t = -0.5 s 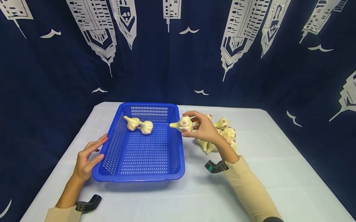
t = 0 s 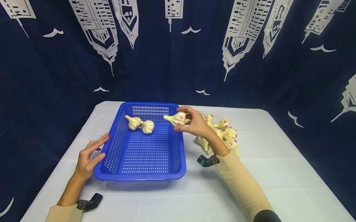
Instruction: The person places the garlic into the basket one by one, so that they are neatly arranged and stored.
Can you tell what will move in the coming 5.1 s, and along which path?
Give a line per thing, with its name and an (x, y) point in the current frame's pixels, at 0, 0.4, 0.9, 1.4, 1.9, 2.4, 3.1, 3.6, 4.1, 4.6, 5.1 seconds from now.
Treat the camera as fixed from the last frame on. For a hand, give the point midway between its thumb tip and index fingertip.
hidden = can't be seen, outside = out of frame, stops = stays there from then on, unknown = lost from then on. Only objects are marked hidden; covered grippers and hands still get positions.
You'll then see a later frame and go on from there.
garlic bulb: (178, 120) (173, 118) (168, 117) (163, 115) (155, 113) (157, 121) (157, 124) (157, 122) (156, 122) (157, 122) (159, 122)
right hand: (180, 120) (173, 120) (168, 119) (163, 117) (157, 116) (160, 124) (161, 126) (162, 123) (161, 120) (161, 118) (164, 113)

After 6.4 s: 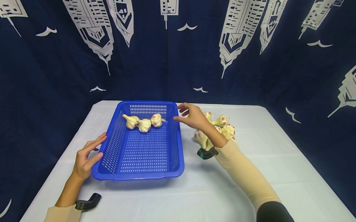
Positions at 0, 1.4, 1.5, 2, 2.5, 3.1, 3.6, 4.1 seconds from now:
garlic bulb: (210, 145) (210, 145) (210, 145) (210, 145) (214, 141) (214, 142) (214, 141) (213, 136)
right hand: (180, 113) (208, 129) (210, 130) (215, 136) (215, 140) (215, 142) (216, 141) (215, 135)

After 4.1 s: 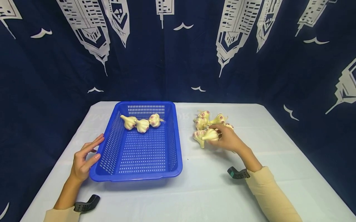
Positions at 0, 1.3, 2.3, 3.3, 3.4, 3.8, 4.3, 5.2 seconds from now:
garlic bulb: (211, 135) (202, 127) (187, 121) (169, 118) (167, 118) (160, 117) (152, 114) (142, 113)
right hand: (213, 135) (203, 127) (189, 119) (172, 117) (170, 117) (163, 116) (155, 114) (146, 113)

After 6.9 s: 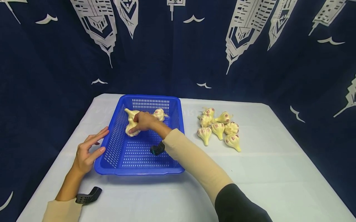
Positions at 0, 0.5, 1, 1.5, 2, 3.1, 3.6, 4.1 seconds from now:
garlic bulb: (132, 129) (132, 130) (132, 129) (139, 133) stops
right hand: (136, 130) (138, 130) (138, 128) (140, 119) (151, 110) (189, 120) (199, 125) (207, 127)

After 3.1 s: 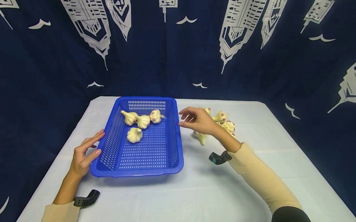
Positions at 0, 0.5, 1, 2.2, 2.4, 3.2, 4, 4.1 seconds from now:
garlic bulb: (200, 136) (200, 136) (200, 136) (201, 134) (201, 135) (201, 133) (199, 123) (199, 122)
right hand: (184, 120) (194, 125) (202, 127) (205, 134) (205, 133) (205, 132) (202, 123) (202, 122)

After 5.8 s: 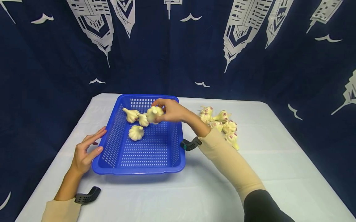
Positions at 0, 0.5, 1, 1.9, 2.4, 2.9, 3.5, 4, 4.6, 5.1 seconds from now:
garlic bulb: (155, 115) (154, 125) (150, 134) (147, 126) (148, 126) (149, 125) (151, 125) stops
right hand: (157, 115) (159, 127) (155, 133) (153, 125) (152, 123) (152, 116) (153, 116) (153, 115) (162, 109) (183, 103)

